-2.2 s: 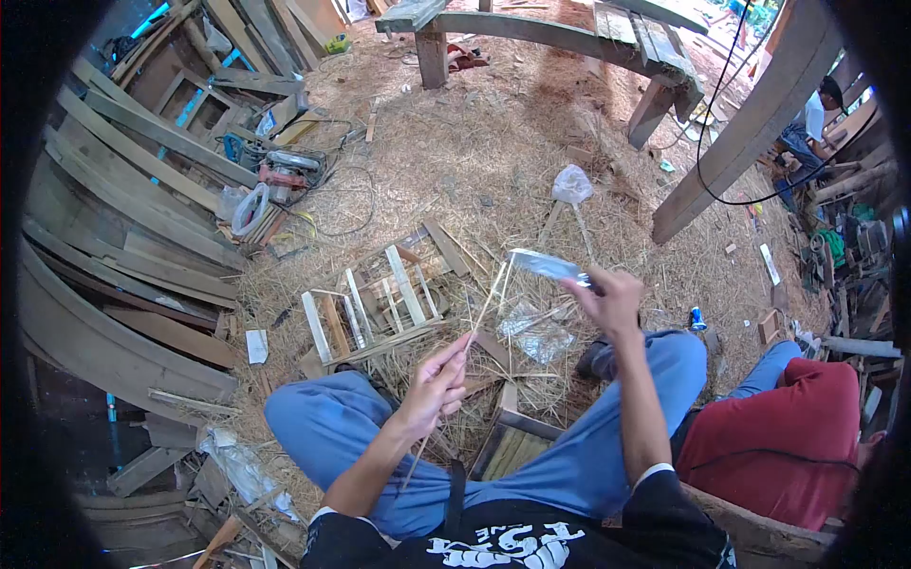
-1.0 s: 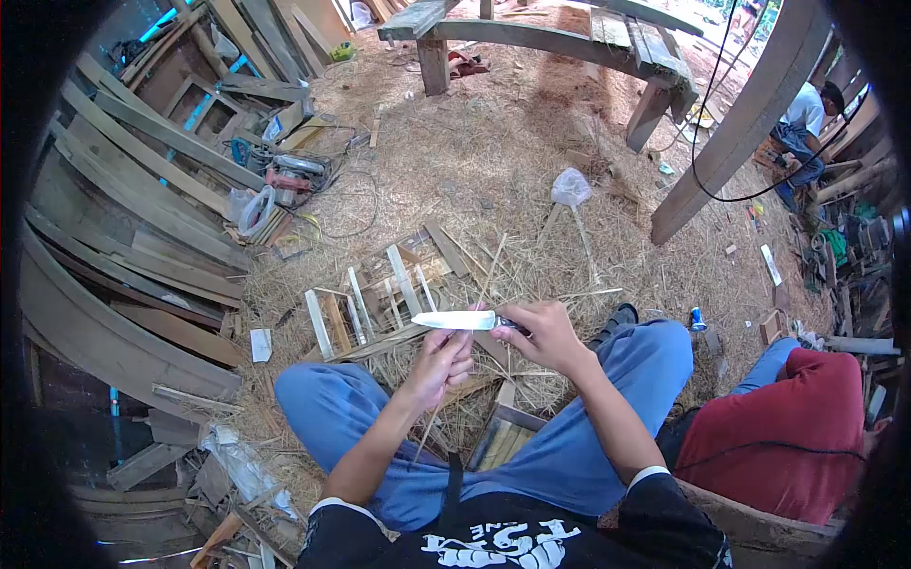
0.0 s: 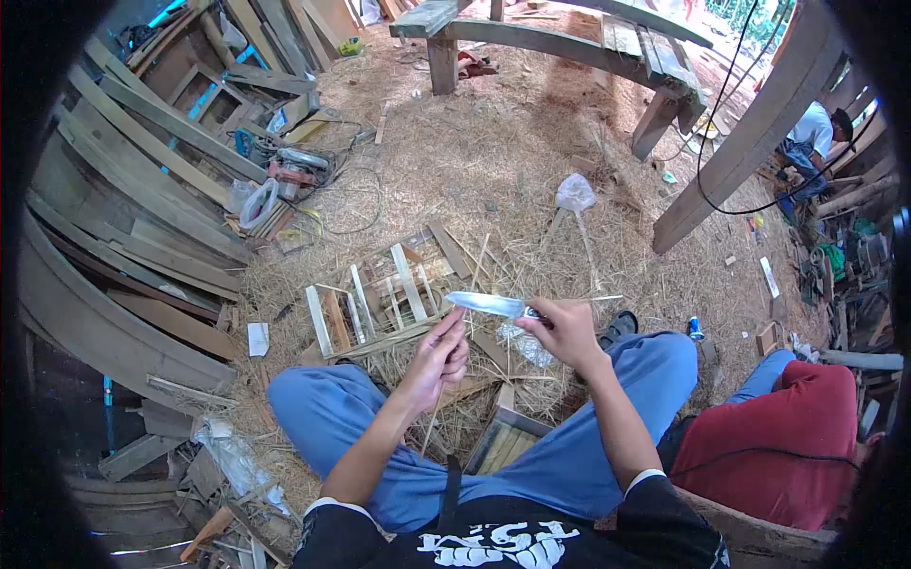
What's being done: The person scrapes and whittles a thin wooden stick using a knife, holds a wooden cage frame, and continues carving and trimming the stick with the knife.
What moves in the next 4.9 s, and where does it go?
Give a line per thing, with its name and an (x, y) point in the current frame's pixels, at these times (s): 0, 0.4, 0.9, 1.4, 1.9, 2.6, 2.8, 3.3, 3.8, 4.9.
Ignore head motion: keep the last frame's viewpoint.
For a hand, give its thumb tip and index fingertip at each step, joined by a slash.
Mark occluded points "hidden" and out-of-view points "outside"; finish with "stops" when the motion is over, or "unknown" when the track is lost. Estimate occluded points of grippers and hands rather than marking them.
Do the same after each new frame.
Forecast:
knife with dark handle: (501, 307) (475, 316) (597, 238) (492, 315) (505, 304) (522, 276) (518, 269) (516, 296) (472, 313) (480, 303)
thin wooden stick: (458, 339) (474, 334) (465, 343) (470, 333) (474, 334) (461, 368) (471, 380) (440, 361) (375, 249) (505, 225)
left hand: (460, 327)/(470, 308) (475, 329)/(487, 323) (473, 349)/(479, 325) (474, 333)/(481, 321) (483, 330)/(494, 318) (473, 342)/(483, 321) (494, 339)/(504, 321) (481, 327)/(498, 318) (454, 315)/(460, 310) (478, 320)/(485, 332)
right hand: (518, 325)/(529, 308) (497, 332)/(506, 314) (604, 257)/(612, 262) (509, 329)/(518, 318) (522, 319)/(532, 303) (527, 300)/(543, 280) (524, 295)/(539, 268) (529, 314)/(535, 297) (468, 329)/(478, 332) (493, 318)/(499, 312)

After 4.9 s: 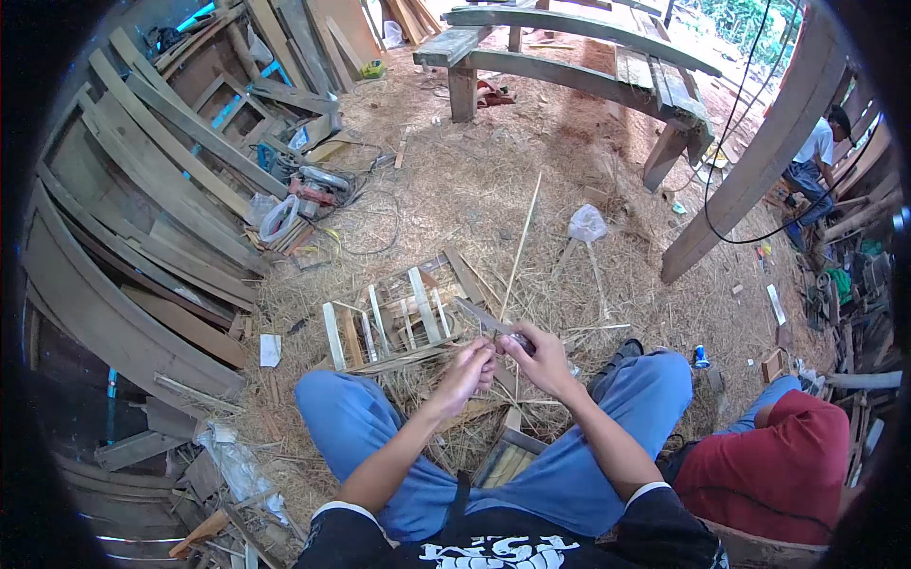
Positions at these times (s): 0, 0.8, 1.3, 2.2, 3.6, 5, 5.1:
knife with dark handle: (494, 326) (503, 317) (477, 340) (533, 321) (523, 338) (556, 330) (559, 334)
thin wooden stick: (520, 253) (522, 257) (517, 250) (525, 289) (554, 288) (545, 324) (545, 329)
left hand: (491, 342)/(497, 353) (489, 352)/(500, 350) (478, 348)/(485, 349) (477, 364)/(486, 372) (496, 354)/(498, 349) (499, 367)/(502, 371) (492, 370)/(496, 373)
right hand: (505, 341)/(511, 335) (498, 328)/(501, 319) (492, 352)/(503, 338) (541, 333)/(558, 327) (527, 346)/(526, 336) (571, 340)/(573, 332) (568, 345)/(574, 342)

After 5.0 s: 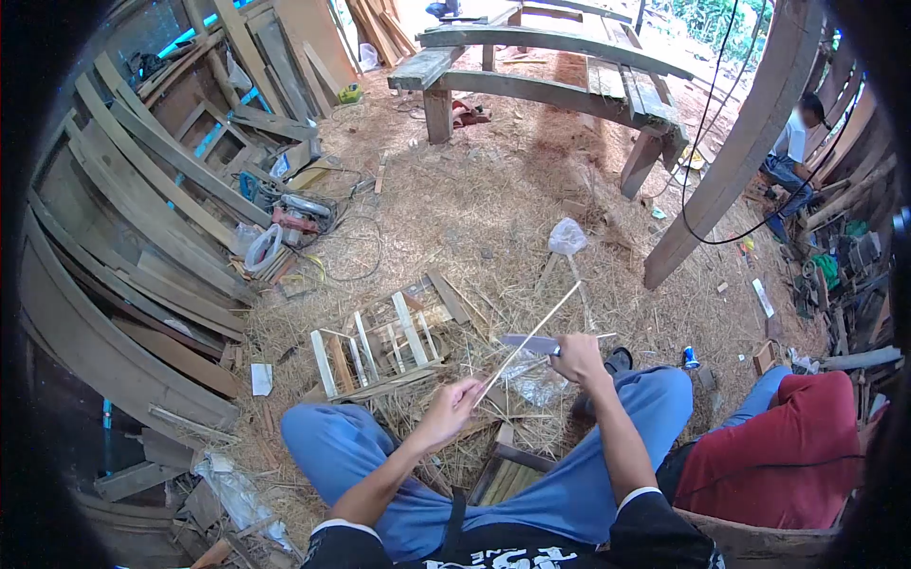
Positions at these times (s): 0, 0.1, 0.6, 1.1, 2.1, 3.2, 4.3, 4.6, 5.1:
knife with dark handle: (539, 346) (543, 350) (519, 344) (540, 348) (504, 338) (507, 341) (514, 358) (515, 346) (498, 341)
thin wooden stick: (527, 341) (528, 346) (513, 333) (508, 357) (489, 343) (489, 355) (504, 362) (500, 356) (486, 349)
left hand: (484, 386)/(488, 389) (478, 389)/(483, 392) (490, 371)/(502, 371) (485, 387)/(494, 389) (481, 359)/(494, 353) (483, 362)/(491, 359) (489, 373)/(491, 379) (493, 367)/(494, 375) (480, 359)/(483, 367)
right hand: (555, 354)/(556, 346) (552, 360)/(558, 356) (525, 358)/(536, 357) (550, 356)/(554, 350) (519, 349)/(517, 335) (520, 354)/(528, 352) (503, 380)/(515, 385) (514, 357)/(513, 349) (501, 352)/(500, 339)

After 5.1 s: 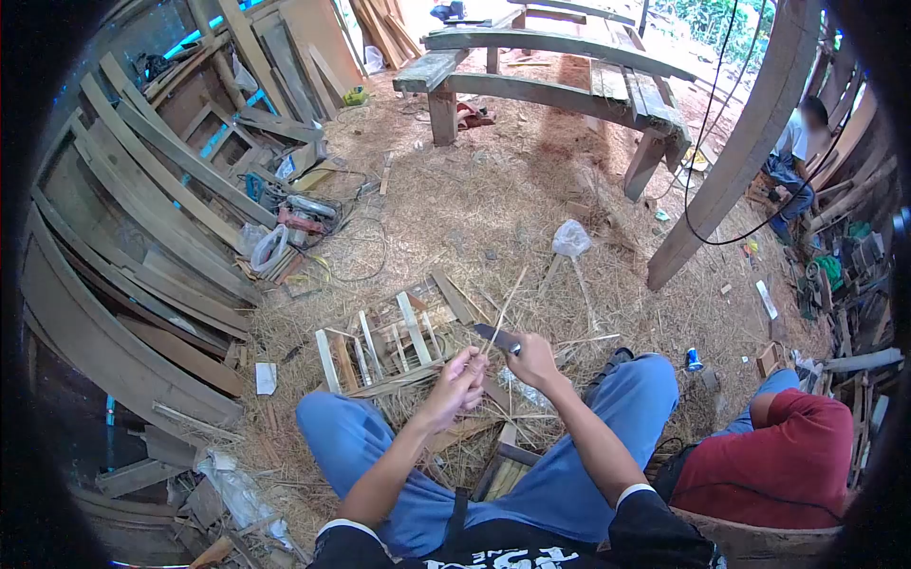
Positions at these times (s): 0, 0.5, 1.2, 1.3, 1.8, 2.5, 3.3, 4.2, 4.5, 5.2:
knife with dark handle: (501, 340) (511, 337) (516, 330) (517, 328) (524, 322) (531, 318) (550, 305) (562, 306) (526, 314) (568, 315)
thin wooden stick: (488, 347) (494, 351) (493, 350) (494, 351) (492, 352) (494, 351) (474, 340) (535, 335) (516, 355) (531, 330)
left hand: (482, 357)/(485, 365) (486, 363)/(489, 374) (483, 366)/(486, 374) (484, 364)/(486, 370) (487, 363)/(490, 370) (487, 366)/(489, 374) (470, 352)/(475, 362) (468, 350)/(475, 361) (468, 353)/(473, 372) (499, 370)/(506, 383)
right hand: (503, 350)/(503, 338) (515, 349)/(520, 342) (518, 348)/(521, 340) (520, 341)/(523, 332) (520, 344)/(524, 339) (531, 334)/(533, 319) (530, 319)/(528, 329) (536, 321)/(536, 327) (515, 333)/(523, 335) (529, 325)/(528, 328)

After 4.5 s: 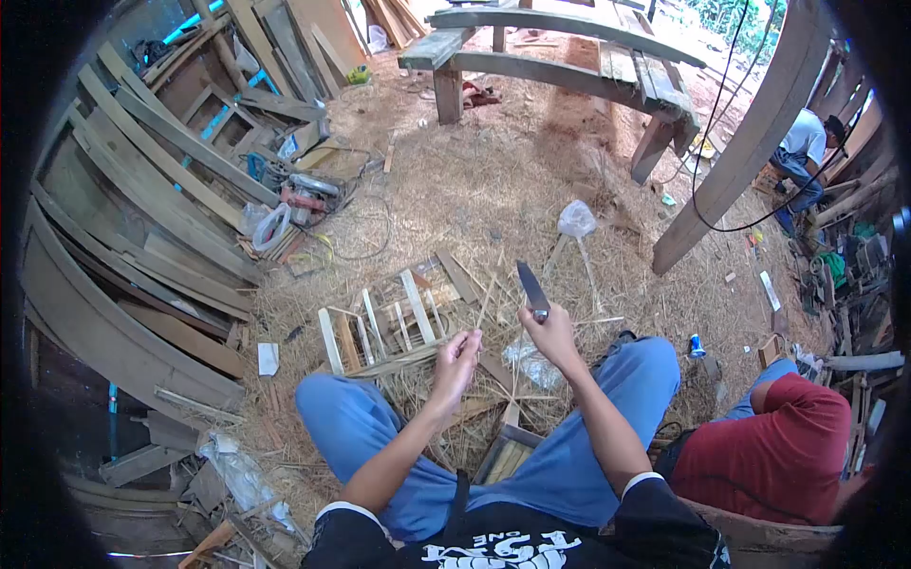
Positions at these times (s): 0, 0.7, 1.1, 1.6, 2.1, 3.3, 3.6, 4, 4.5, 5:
knife with dark handle: (534, 293) (576, 295) (578, 289) (554, 294) (514, 317) (488, 349) (492, 351) (586, 261) (478, 293) (481, 207)
thin wooden stick: (522, 334) (538, 309) (540, 306) (542, 294) (517, 275) (512, 254) (513, 261) (527, 308) (501, 231) (474, 247)
left hand: (475, 332)/(480, 351) (506, 349)/(512, 363) (505, 357)/(512, 368) (504, 355)/(513, 355) (492, 341)/(497, 330) (487, 351)/(490, 343) (487, 354)/(492, 351) (493, 379)/(495, 385) (481, 308)/(490, 307) (466, 280)/(473, 288)
right hand: (522, 312)/(530, 314) (538, 303)/(535, 306) (539, 301)/(540, 303) (526, 315)/(527, 321) (514, 339)/(535, 342) (502, 356)/(520, 348) (507, 359)/(526, 347) (589, 278)/(603, 285) (495, 303)/(512, 296) (480, 225)/(477, 237)

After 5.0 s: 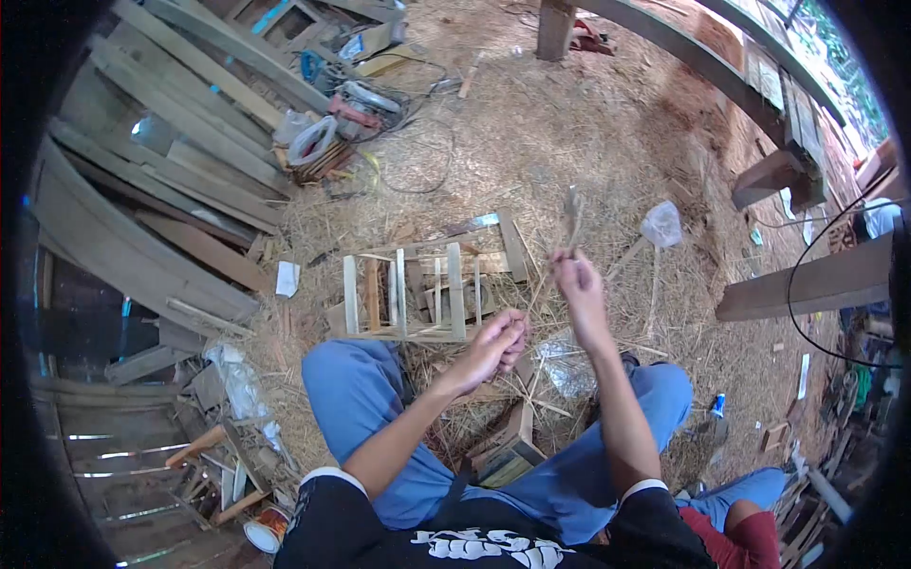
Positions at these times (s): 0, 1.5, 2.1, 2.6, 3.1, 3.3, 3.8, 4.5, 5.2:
knife with dark handle: (572, 228) (577, 227) (781, 157) outside hidden hidden hidden outside outside
thin wooden stick: (547, 279) (569, 205) (767, 125) outside hidden hidden hidden outside outside
wooden cage frame: (410, 292) (500, 223) (714, 98) outside outside hidden outside outside outside
left hand: (522, 323)/(527, 331) (505, 265)/(496, 269) (748, 170)/(712, 146) outside unknown
right hand: (564, 255)/(554, 265) (564, 248)/(570, 255) (783, 166)/(778, 182) outside unknown

